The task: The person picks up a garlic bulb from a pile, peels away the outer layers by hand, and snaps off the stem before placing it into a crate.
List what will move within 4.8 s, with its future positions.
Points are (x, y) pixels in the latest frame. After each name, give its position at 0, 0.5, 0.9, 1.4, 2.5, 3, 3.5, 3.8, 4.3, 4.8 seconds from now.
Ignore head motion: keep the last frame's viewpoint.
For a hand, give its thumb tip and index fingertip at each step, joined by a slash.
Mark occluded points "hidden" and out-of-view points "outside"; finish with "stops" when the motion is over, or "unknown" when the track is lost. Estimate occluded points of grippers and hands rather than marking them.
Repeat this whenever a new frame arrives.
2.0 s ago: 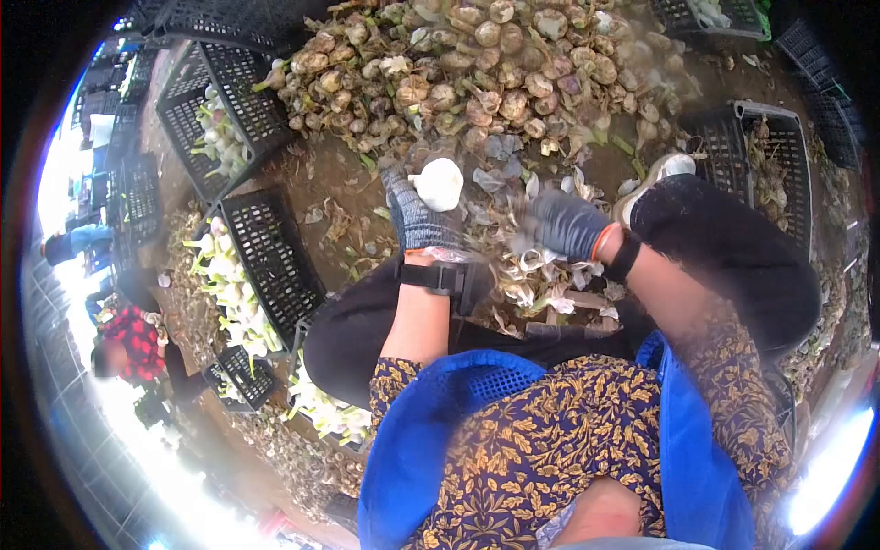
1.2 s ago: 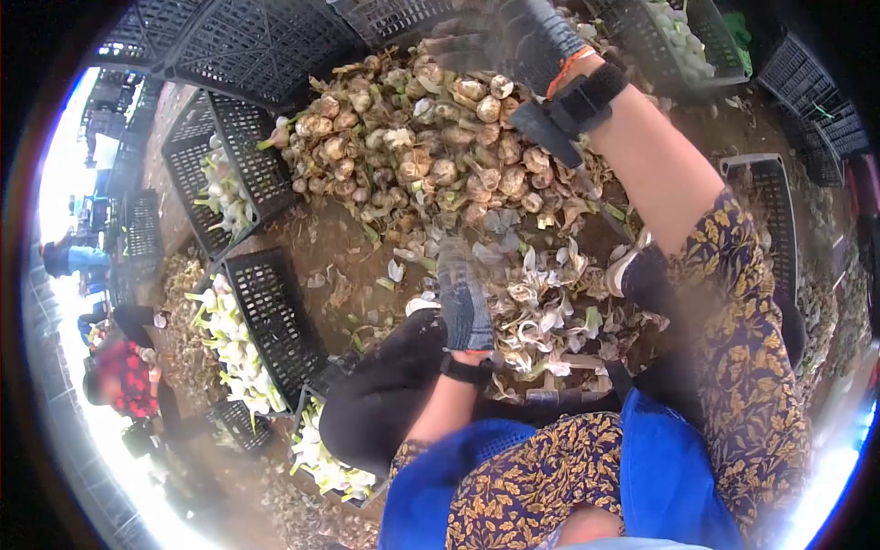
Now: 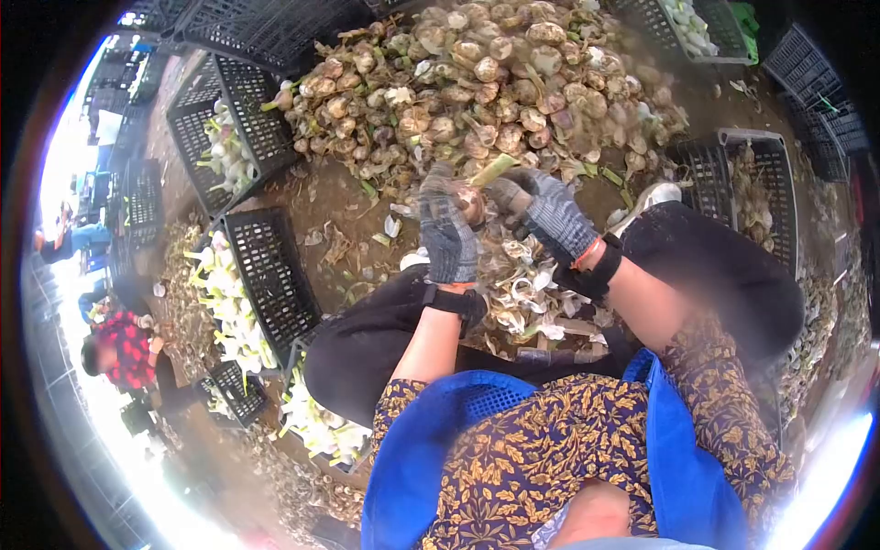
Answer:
garlic bulb with stem: (469, 202) (481, 207) (477, 209) (475, 210) (493, 210) (490, 210) (454, 203) (472, 225) (441, 206) (487, 221)
left hand: (445, 194)/(443, 180) (458, 192)/(462, 176) (442, 183)/(464, 177) (437, 185)/(470, 186) (483, 187)/(494, 183) (484, 188)/(491, 195) (428, 187)/(444, 184) (462, 194)/(465, 184) (413, 181)/(431, 180) (464, 209)/(467, 187)
right hand: (499, 186)/(496, 187) (497, 197)/(491, 197) (505, 201)/(500, 191) (496, 206)/(493, 195) (514, 194)/(511, 195) (517, 188)/(515, 188) (542, 201)/(539, 183) (516, 219)/(487, 171) (554, 248)/(546, 242) (501, 213)/(491, 206)

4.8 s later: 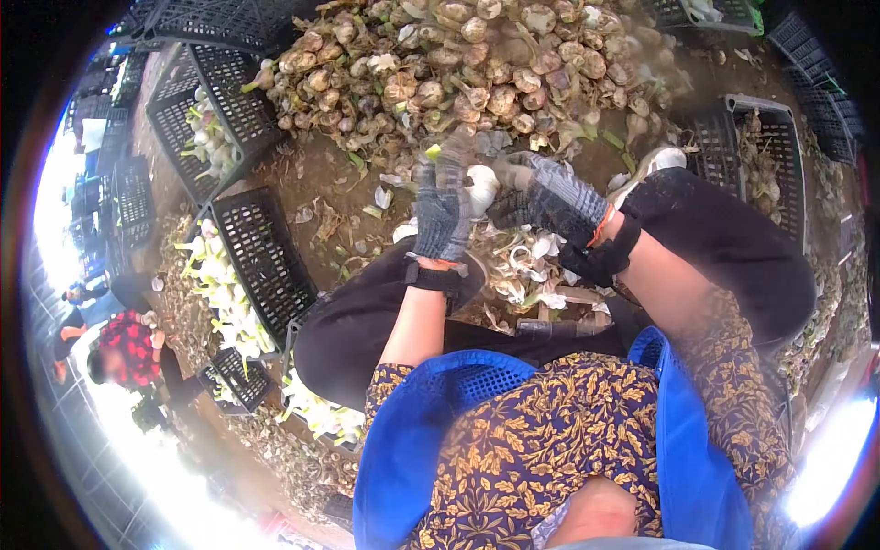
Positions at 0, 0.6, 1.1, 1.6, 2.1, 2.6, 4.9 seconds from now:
garlic bulb with stem: (478, 188) (490, 195) (492, 192) (456, 180) (472, 182) (477, 189) hidden
left hand: (453, 176)/(456, 152) (476, 167)/(480, 154) (470, 167)/(472, 151) (412, 155)/(436, 151) (438, 157)/(455, 150) (464, 179)/(457, 159) (475, 185)/(468, 159)
right hand: (493, 179)/(482, 172) (507, 197)/(497, 183) (501, 185)/(500, 191) (518, 166)/(520, 156) (508, 195)/(499, 168) (490, 195)/(495, 186) outside

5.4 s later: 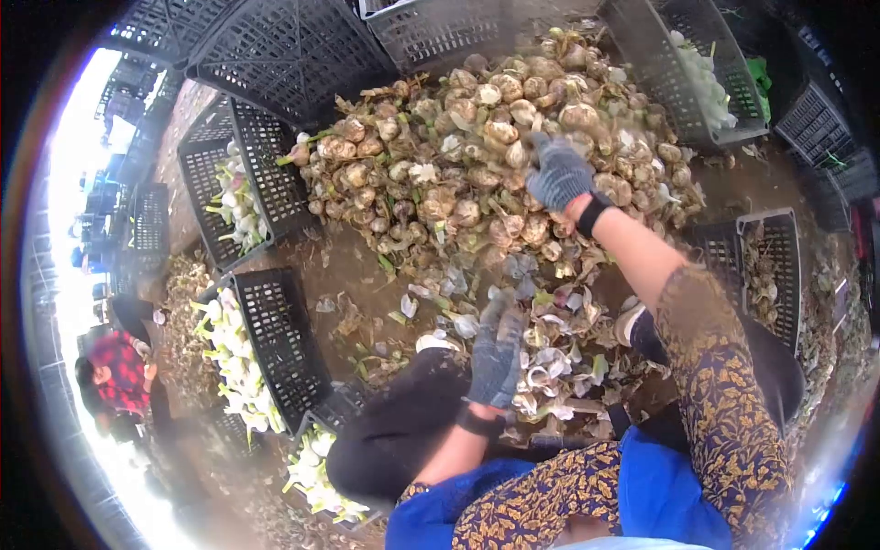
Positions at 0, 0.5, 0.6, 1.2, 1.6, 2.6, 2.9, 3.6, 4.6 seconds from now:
garlic bulb with stem: (546, 146) (495, 320) (501, 328) (503, 332) (504, 334) (513, 319) (514, 320) (487, 320) (511, 347)
left hand: (514, 322)/(504, 297) (473, 313)/(466, 292) (483, 321)/(475, 299) (490, 322)/(481, 297) (490, 319)/(480, 302) (516, 313)/(507, 296) (517, 313)/(520, 302) (457, 299)/(476, 293) (499, 327)/(498, 300)
right hand: (528, 171)/(533, 143) (525, 327)/(520, 316) (525, 327)/(519, 320) (526, 335)/(523, 321) (533, 348)/(520, 333) (543, 310)/(544, 291) (549, 307)/(544, 302) (551, 310)/(551, 294) (530, 361)/(515, 342)

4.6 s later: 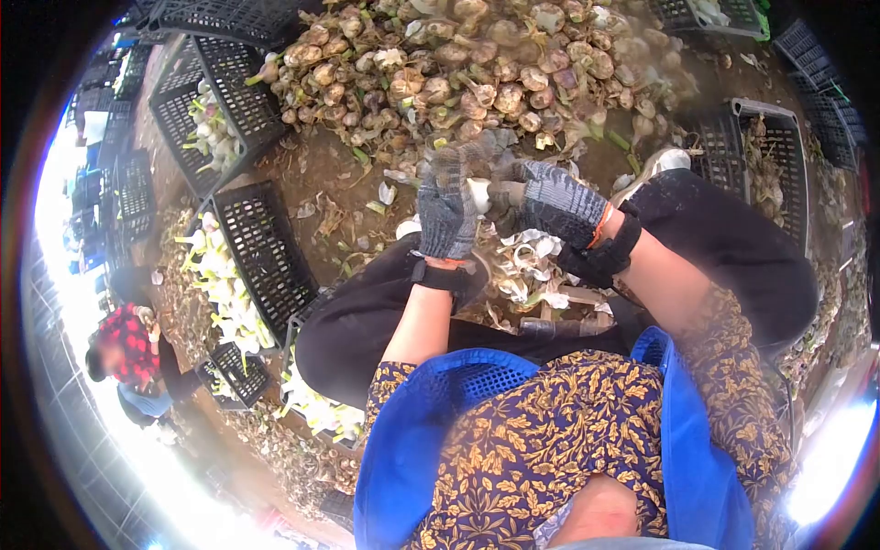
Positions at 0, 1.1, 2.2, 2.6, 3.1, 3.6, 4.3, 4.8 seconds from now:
garlic bulb with stem: (477, 195) (482, 187) (501, 190) outside hidden hidden hidden hidden
garlic bulb with stem: hidden hidden hidden hidden (558, 42) (474, 172) (477, 179) (484, 183)
left hand: (462, 174)/(458, 144) (464, 164)/(452, 147) (480, 163)/(464, 147) (473, 159)/(467, 145) (481, 158)/(475, 144) (456, 160)/(449, 142) (465, 170)/(451, 148) (458, 162)/(483, 161)
right hand: (499, 208)/(482, 190) (494, 191)/(499, 187) (522, 158)/(495, 176) outside (542, 51)/(558, 49) (489, 158)/(482, 154) (494, 163)/(490, 156) (508, 169)/(507, 160)

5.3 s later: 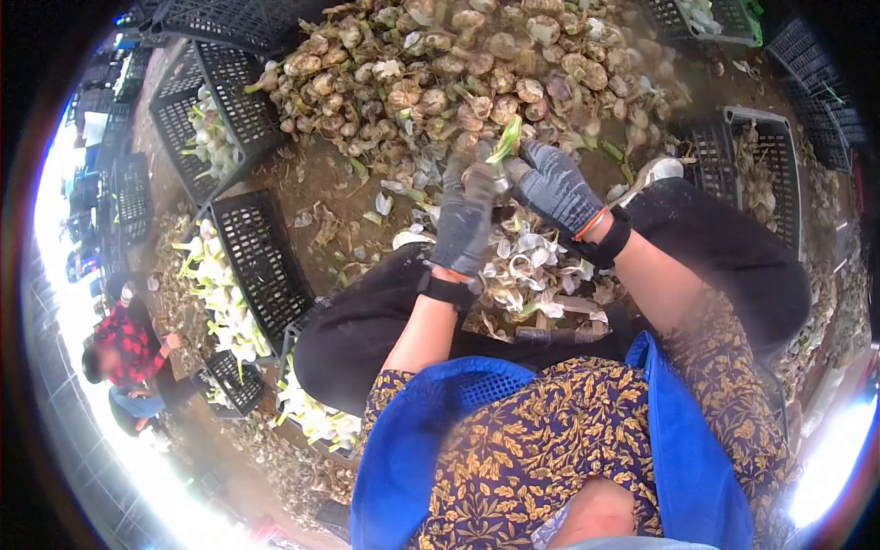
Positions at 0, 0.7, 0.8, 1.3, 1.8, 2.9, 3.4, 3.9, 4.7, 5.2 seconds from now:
garlic bulb with stem: (487, 181) (484, 191) (487, 191) (467, 189) (447, 184) (471, 190) (476, 195) outside hidden hidden
garlic bulb with stem: hidden hidden hidden hidden hidden hidden hidden hidden (468, 128) (472, 183)
left hand: (457, 166)/(465, 148) (467, 167)/(490, 167) (469, 168)/(487, 163) (440, 169)/(469, 168) (395, 169)/(424, 159) (447, 171)/(437, 165) (446, 178)/(454, 181) (453, 182)/(446, 164) (453, 162)/(448, 147) (451, 174)/(451, 157)
right hand: (513, 169)/(512, 155) (527, 158)/(519, 163) (521, 156)/(515, 164) (498, 172)/(484, 181) (527, 191)/(532, 154) (514, 168)/(513, 162) (514, 182)/(499, 181) outside (510, 96)/(501, 92) (482, 163)/(490, 172)

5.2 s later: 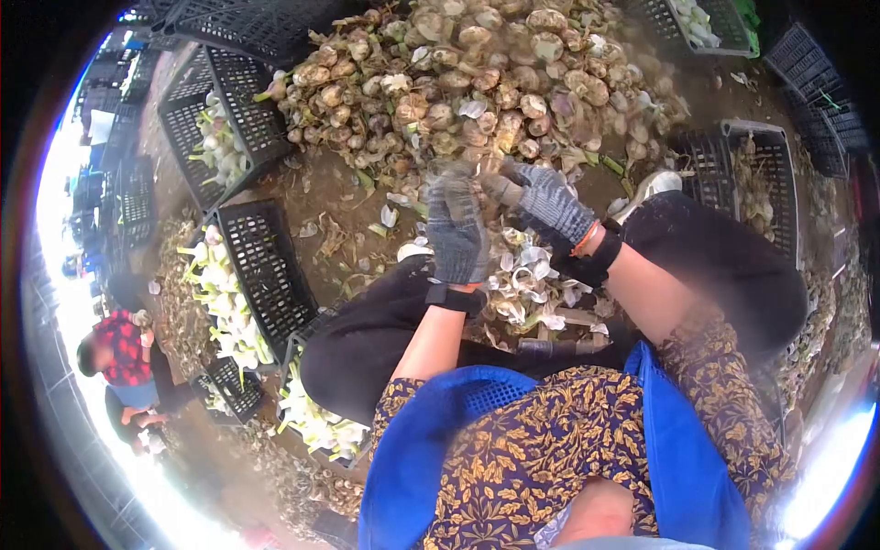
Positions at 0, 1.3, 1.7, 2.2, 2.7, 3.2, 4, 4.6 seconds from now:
garlic bulb with stem: (480, 197) (488, 195) (493, 195) (483, 196) (450, 193) (477, 221) (477, 221) (463, 202)
left hand: (460, 188)/(460, 171) (478, 181)/(478, 172) (482, 186)/(485, 171) (463, 175)/(484, 180) (414, 176)/(442, 171) (459, 196)/(452, 180) (461, 199)/(452, 192) (436, 180)/(450, 179)
right hand: (490, 177)/(497, 186) (505, 176)/(499, 172) (521, 170)/(510, 174) (503, 177)/(494, 181) (536, 191)/(524, 174) (479, 212)/(492, 213) (496, 207)/(500, 209) (530, 172)/(529, 164)

